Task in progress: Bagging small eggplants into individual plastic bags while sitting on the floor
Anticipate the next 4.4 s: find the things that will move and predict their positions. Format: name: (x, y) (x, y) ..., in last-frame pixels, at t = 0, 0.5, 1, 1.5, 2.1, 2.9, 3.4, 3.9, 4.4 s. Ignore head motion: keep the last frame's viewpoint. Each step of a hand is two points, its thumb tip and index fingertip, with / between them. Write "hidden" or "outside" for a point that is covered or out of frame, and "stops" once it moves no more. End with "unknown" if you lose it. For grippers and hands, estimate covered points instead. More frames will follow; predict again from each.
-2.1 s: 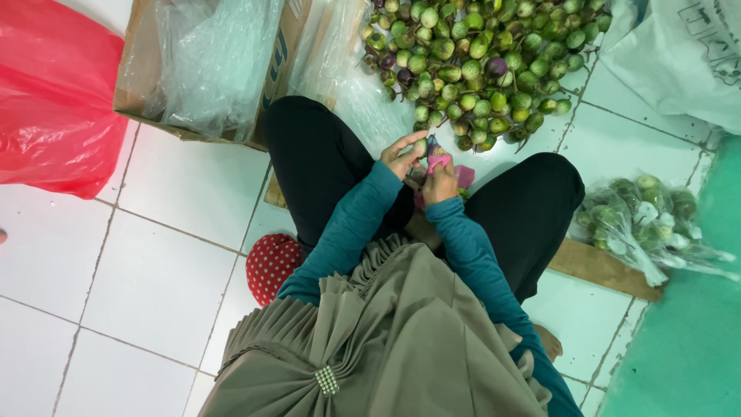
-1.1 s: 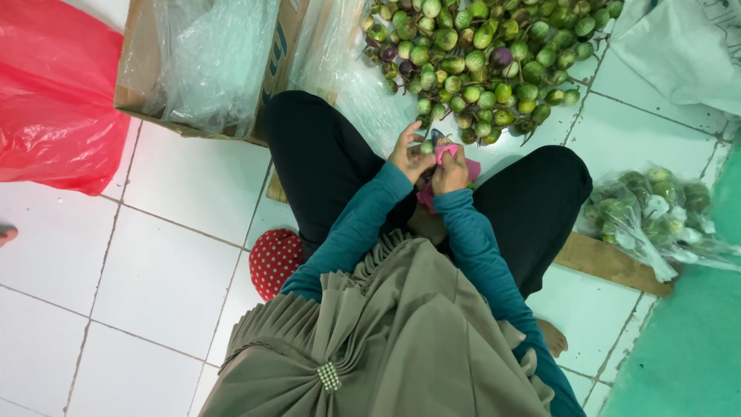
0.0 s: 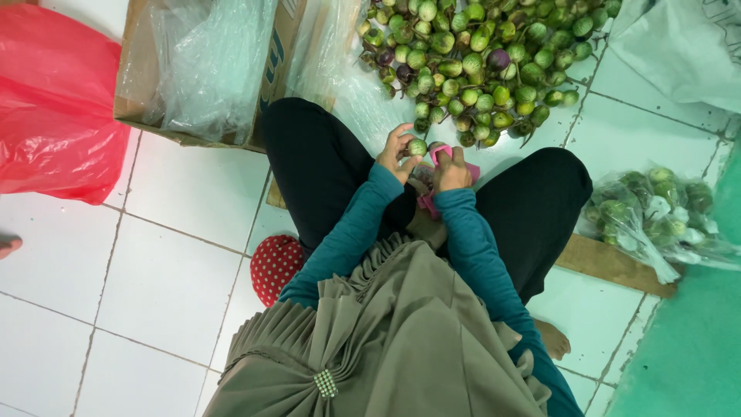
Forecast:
pink cloth: (445, 166) (448, 180) (449, 183) (452, 185) (461, 189) (446, 185) (440, 183) (439, 186) (450, 169)
small clear plastic bag: (370, 108) (370, 110) (375, 116) (393, 122) (435, 173) (357, 52) (403, 60) stops
small round green eggplant: (417, 147) (441, 140) (444, 143) (442, 147) (442, 160) (376, 104) (377, 111) stops
left hand: (418, 156)/(406, 125) (410, 151)/(400, 134) (407, 154)/(408, 144) (427, 145)/(431, 137) (437, 140)/(438, 136) (359, 69)/(338, 54) (481, 67)/(456, 35) (441, 59)/(453, 37) (450, 146)/(451, 118)
right hand: (440, 162)/(440, 157) (450, 150)/(461, 151) (451, 155)/(461, 159) (451, 162)/(467, 168) (455, 162)/(474, 172) (449, 166)/(459, 169) (441, 168)/(452, 169) (446, 170)/(454, 170) (451, 161)/(453, 155)

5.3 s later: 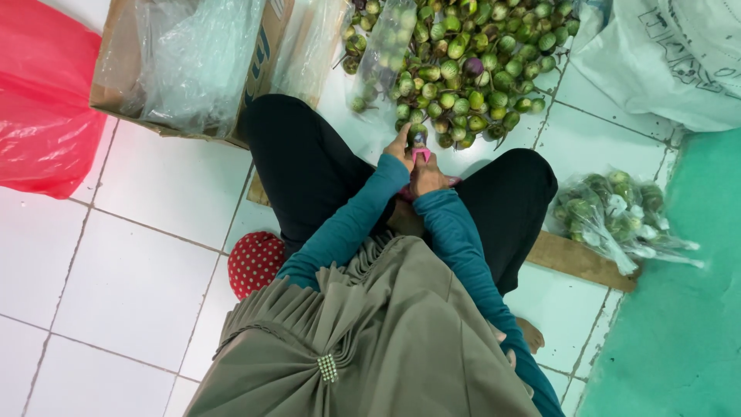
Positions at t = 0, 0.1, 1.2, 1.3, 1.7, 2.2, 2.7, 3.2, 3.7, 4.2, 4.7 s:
pink cloth: (420, 160) (420, 161) (412, 160) (402, 170) (410, 168) (411, 167) (419, 183) (421, 175) (417, 184) (410, 177) (414, 169)
small round green eggplant: (417, 133) (416, 135) (402, 146) (397, 146) (399, 149) (399, 151) (412, 155) (412, 155) (410, 157) (401, 161) (402, 173)
left hand: (411, 152)/(406, 122) (409, 152)/(407, 125) (392, 139)/(393, 138) (387, 136)/(387, 140) (392, 135)/(393, 153) (392, 141)/(398, 162) (410, 140)/(407, 150) (408, 143)/(415, 151) (411, 147)/(408, 136) (398, 142)/(403, 136) (400, 156)/(401, 154)
right hand: (411, 172)/(417, 151) (414, 173)/(417, 152) (406, 174)/(410, 153) (396, 183)/(396, 164) (404, 180)/(408, 163) (407, 183)/(409, 162) (419, 163)/(433, 150) (412, 165)/(422, 164) (423, 182)/(422, 176) (407, 185)/(402, 173) (415, 179)/(412, 164)

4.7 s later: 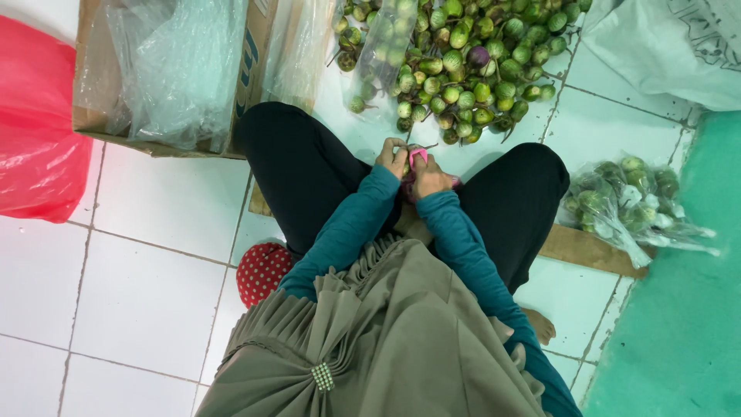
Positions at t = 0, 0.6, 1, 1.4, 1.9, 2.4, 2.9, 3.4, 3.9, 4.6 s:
pink cloth: (418, 160) (422, 166) (432, 176) (444, 177) (465, 133) (479, 81) (438, 114) (455, 178) (442, 172) (435, 162)
small clear plastic bag: (382, 54) (382, 54) (382, 54) (396, 37) (401, 52) (397, 66) (390, 80) (378, 85) (383, 71) (383, 71)
small round green eggplant: (406, 166) (408, 154) (406, 140) (428, 137) (449, 64) (414, 55) hidden hidden hidden hidden
left hand: (403, 148)/(404, 145) (410, 149)/(410, 143) (409, 130)/(414, 126) (407, 25)/outside (408, 62)/(401, 60) (407, 75)/(398, 76) (392, 81)/(380, 81) (390, 66)/(384, 66) (436, 58)/(449, 49) (447, 74)/(445, 53)
right hand: (420, 171)/(416, 154) (432, 169)/(429, 152) (437, 145)/(440, 155) (465, 148)/(465, 143) (495, 80)/(494, 86) (444, 58)/(441, 41) (441, 77)/(441, 66) (446, 147)/(453, 150) (415, 168)/(425, 157) (416, 165)/(418, 154)

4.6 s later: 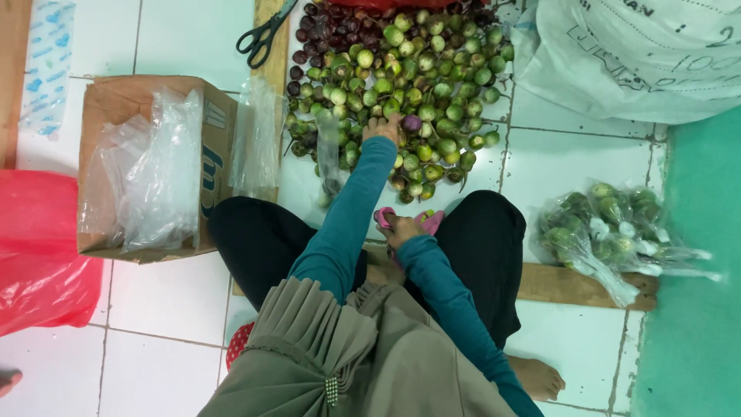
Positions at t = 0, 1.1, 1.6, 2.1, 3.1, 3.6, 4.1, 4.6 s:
pink cloth: (399, 222) (405, 208) (403, 208) (407, 211) (367, 220) (367, 211) (357, 203) (358, 198)
small round green eggplant: hidden (383, 191) (381, 193) (382, 202) (342, 190) (342, 195) (336, 201) (340, 189)
left hand: (400, 138)/(395, 120) (383, 188)/(379, 178) (377, 192)/(375, 183) (385, 199)/(382, 189) (332, 183)/(337, 177) (339, 188)/(343, 182) (334, 192)/(341, 186) (339, 187)/(337, 175)
right hand: (381, 229)/(383, 217) (394, 221)/(395, 212) (394, 220)/(394, 204) (396, 213)/(399, 206) (345, 227)/(349, 207) (350, 220)/(360, 199) (347, 219)/(355, 196) (352, 211)/(355, 192)

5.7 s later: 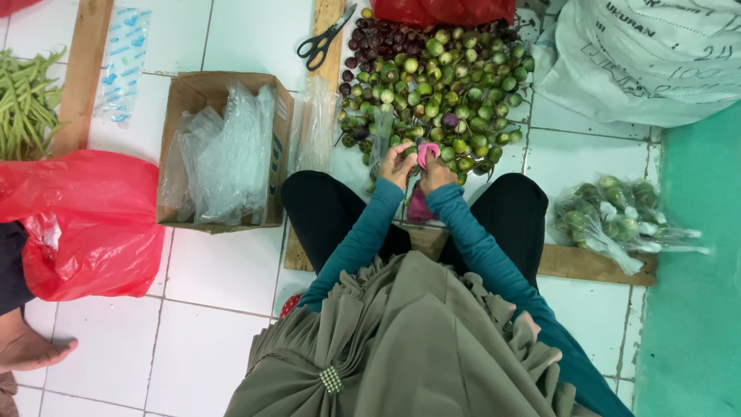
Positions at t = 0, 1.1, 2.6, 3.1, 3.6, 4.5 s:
pink cloth: (424, 183) (414, 178) (421, 170) (415, 168) (428, 186) (398, 124)
small clear plastic bag: (381, 141) (381, 141) (381, 141) (381, 141) (379, 145) (377, 162)
small round green eggplant: (409, 155) (405, 151) (399, 160) (399, 169) (423, 162) hidden
left hand: (414, 152)/(409, 142) (406, 150)/(405, 136) (395, 152)/(398, 161) (399, 156)/(398, 167) (379, 103)/(364, 99) (377, 145)/(362, 136)
right hand: (423, 171)/(426, 149) (412, 182)/(414, 174) (423, 181)/(423, 165) (417, 174)/(417, 158) (433, 173)/(446, 161) (406, 142)/(403, 137)

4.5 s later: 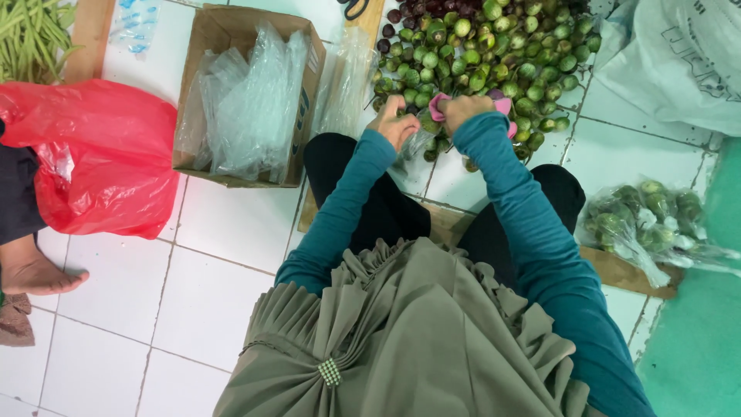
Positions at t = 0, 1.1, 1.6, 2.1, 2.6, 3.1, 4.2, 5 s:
pink cloth: (469, 110) (436, 192) (449, 208) stops
small clear plastic bag: (415, 139) (414, 156) (417, 155) (452, 152) (461, 154) (458, 148) (449, 144) (431, 142)
left hand: (418, 120)/(403, 108) (402, 147)/(402, 147) (415, 149)/(417, 146) (419, 196)/(426, 161) (428, 207)/(434, 165) (430, 200)/(431, 169) (435, 187)/(430, 164) (429, 164)/(416, 171)
right hand: (450, 121)/(446, 114) (444, 187)/(458, 181) (418, 150)/(422, 149) (471, 145)/(469, 145) (475, 151)/(475, 154) (473, 154)/(474, 156) (438, 181)/(458, 142) (452, 175)/(462, 166)

